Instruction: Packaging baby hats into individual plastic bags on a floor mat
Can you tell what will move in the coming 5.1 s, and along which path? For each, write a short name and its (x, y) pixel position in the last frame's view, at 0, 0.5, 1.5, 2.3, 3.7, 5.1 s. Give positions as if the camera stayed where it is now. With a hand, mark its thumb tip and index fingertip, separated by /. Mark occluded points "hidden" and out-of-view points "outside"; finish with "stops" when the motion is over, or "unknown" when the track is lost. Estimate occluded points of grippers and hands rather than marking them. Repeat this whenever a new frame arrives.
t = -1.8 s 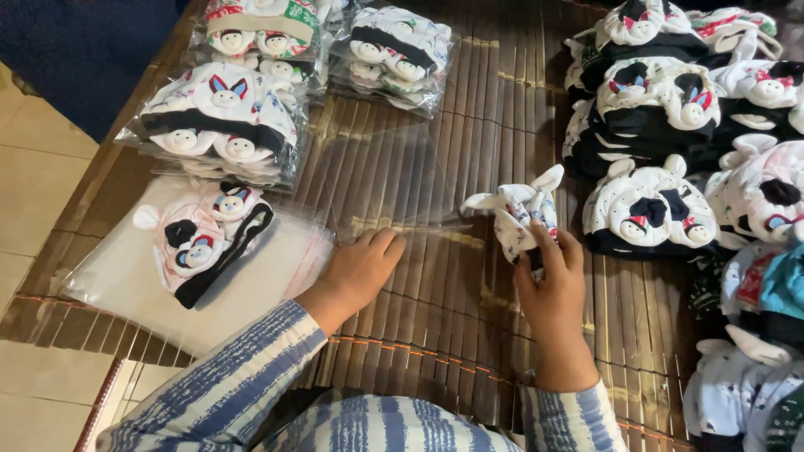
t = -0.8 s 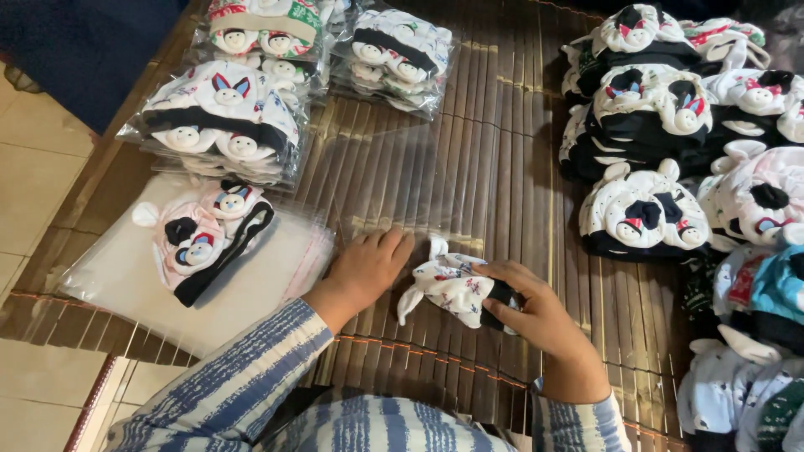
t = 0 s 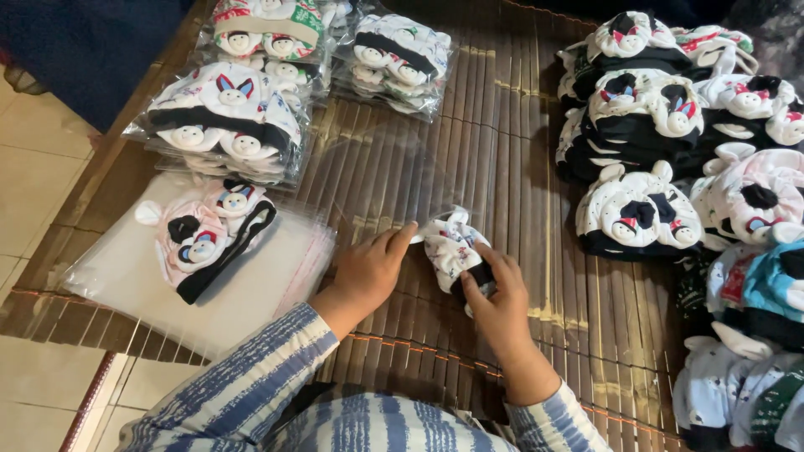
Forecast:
white patterned baby hat with black band: (456, 252) (453, 250) (462, 234) (458, 238) (460, 211) (455, 196)
clear plastic bag: (389, 191) (415, 199) (457, 217) (455, 231) (458, 222) (458, 219)
left hand: (398, 244)/(415, 223) (427, 243)/(431, 228) (481, 311)/(490, 282) (459, 286)/(474, 257) (486, 292)/(500, 273) (471, 274)/(473, 236)
right hand: (462, 276)/(476, 245) (448, 280)/(477, 244) (463, 273)/(494, 248) (452, 285)/(454, 263) (440, 258)/(437, 232) (432, 267)/(431, 231)

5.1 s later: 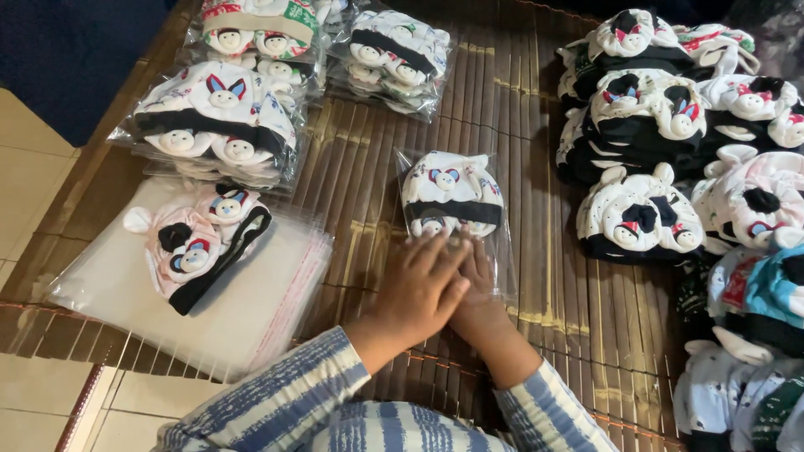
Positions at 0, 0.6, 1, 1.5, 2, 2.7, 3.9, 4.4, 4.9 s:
clear plastic bag: (454, 223) (455, 229) (451, 229) (448, 232) (444, 239) (439, 242) (445, 242) stops
left hand: (468, 279)/(470, 241) (398, 205)/(384, 189) (397, 202)/(389, 183) (395, 202)/(389, 174) (447, 195)/(454, 159) (447, 201)/(449, 168) (448, 221)/(449, 184) (449, 222)/(450, 183) (393, 234)/(382, 238)
right hand: (427, 271)/(425, 234) (516, 225)/(515, 225) (506, 225)/(506, 228) (510, 237)/(515, 235) (458, 190)/(463, 163) (454, 197)/(455, 170) (452, 226)/(462, 192) (453, 224)/(467, 188) (512, 254)/(515, 256)

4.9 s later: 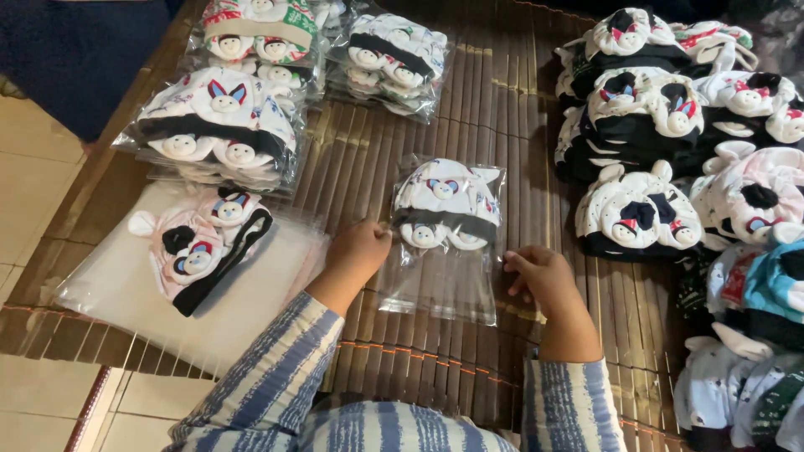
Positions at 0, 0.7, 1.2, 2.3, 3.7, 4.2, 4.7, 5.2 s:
white patterned baby hat with black band: (446, 206) (443, 207) (447, 213) (447, 213) (444, 233) (448, 232) (452, 231) (443, 234)
left hand: (391, 236)/(380, 240) (382, 247)/(382, 246) (388, 258)/(386, 252) (391, 255)/(389, 250) (374, 275)/(381, 262) (371, 274)/(379, 239) (405, 224)/(411, 203) (400, 184)/(403, 184)
right hand: (509, 254)/(512, 256) (503, 264)/(505, 268) (503, 272)/(503, 271) (506, 271)/(504, 267) (495, 293)/(498, 284) (498, 285)/(503, 282) (490, 225)/(504, 208) (460, 217)/(467, 191)

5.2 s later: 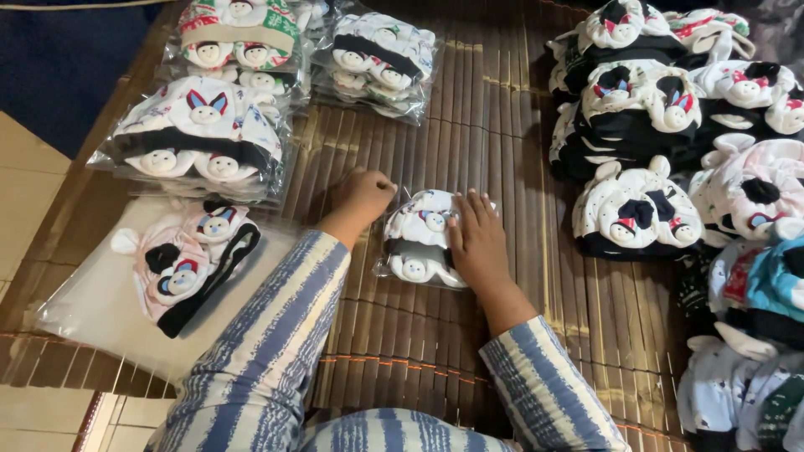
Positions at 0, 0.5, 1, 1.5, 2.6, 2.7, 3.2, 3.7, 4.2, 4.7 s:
white patterned baby hat with black band: (433, 237) (428, 238) (429, 247) (426, 246) (427, 246) (426, 245) (426, 243) (422, 254) (424, 252) (431, 251)
clear plastic bag: (433, 240) (428, 240) (429, 248) (426, 247) (427, 247) (426, 247) (426, 244) (422, 255) (424, 253) (431, 252)
left hand: (388, 188)/(392, 186) (377, 188)/(381, 179) (429, 223)/(423, 194) (431, 225)/(419, 196) (431, 224)/(417, 196) (430, 225)/(417, 196) (431, 225)/(413, 198) (429, 240)/(409, 202) (433, 237)/(412, 202) (428, 235)/(418, 197)
right hand: (449, 221)/(456, 194) (437, 224)/(444, 194) (430, 228)/(428, 200) (425, 227)/(426, 199) (426, 228)/(425, 200) (427, 229)/(424, 200) (430, 233)/(423, 201) (422, 240)/(420, 207) (425, 235)/(421, 206) (444, 219)/(437, 199)

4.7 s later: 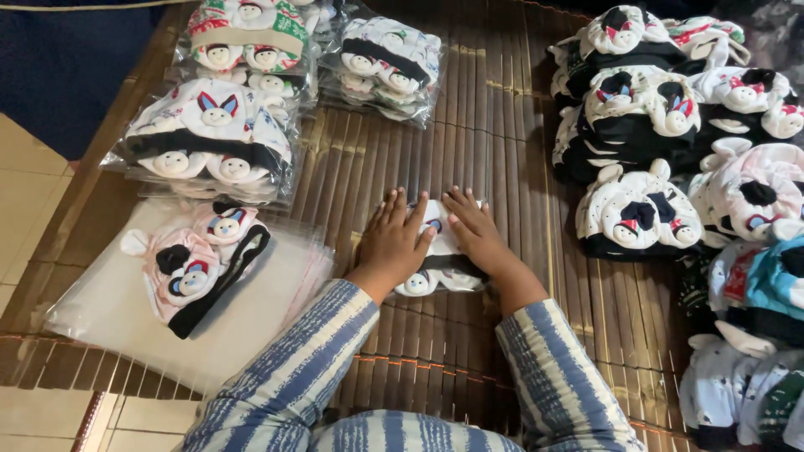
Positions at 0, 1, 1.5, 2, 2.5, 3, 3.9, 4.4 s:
white patterned baby hat with black band: (437, 246) (437, 240) (434, 245) (436, 253) (433, 263) (417, 283) (422, 268) (405, 76)
clear plastic bag: (437, 247) (437, 241) (434, 246) (436, 255) (433, 265) (417, 284) (422, 268) (405, 79)
left hand: (434, 230)/(424, 193) (430, 236)/(432, 202) (428, 237)/(430, 204) (428, 239)/(427, 208) (426, 241)/(419, 202) (349, 224)/(360, 208) (386, 255)/(385, 246) (350, 64)/(342, 38)
right hand: (450, 214)/(442, 195) (435, 235)/(437, 205) (436, 237)/(436, 207) (437, 243)/(434, 211) (432, 245)/(434, 211) (404, 317)/(397, 252) (413, 318)/(403, 277) (463, 266)/(466, 236)

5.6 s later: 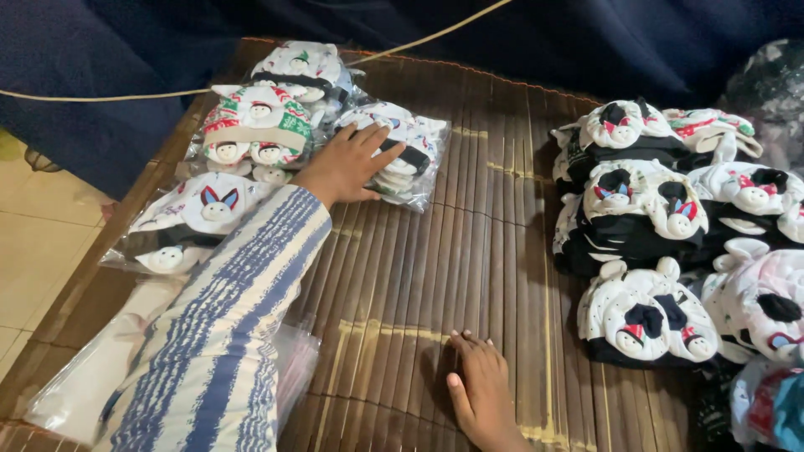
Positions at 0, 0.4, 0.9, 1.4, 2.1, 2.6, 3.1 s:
left hand: (376, 196)/(400, 142) (374, 192)/(405, 149) (348, 167)/(409, 162) (421, 232)/(415, 195) (456, 357)/(456, 320) stops
right hand: (449, 373)/(452, 338) (448, 375)/(452, 341) (443, 371)/(450, 335) (437, 372)/(444, 335) (633, 367)/(651, 319) (663, 357)/(649, 314) (666, 337)/(662, 305)

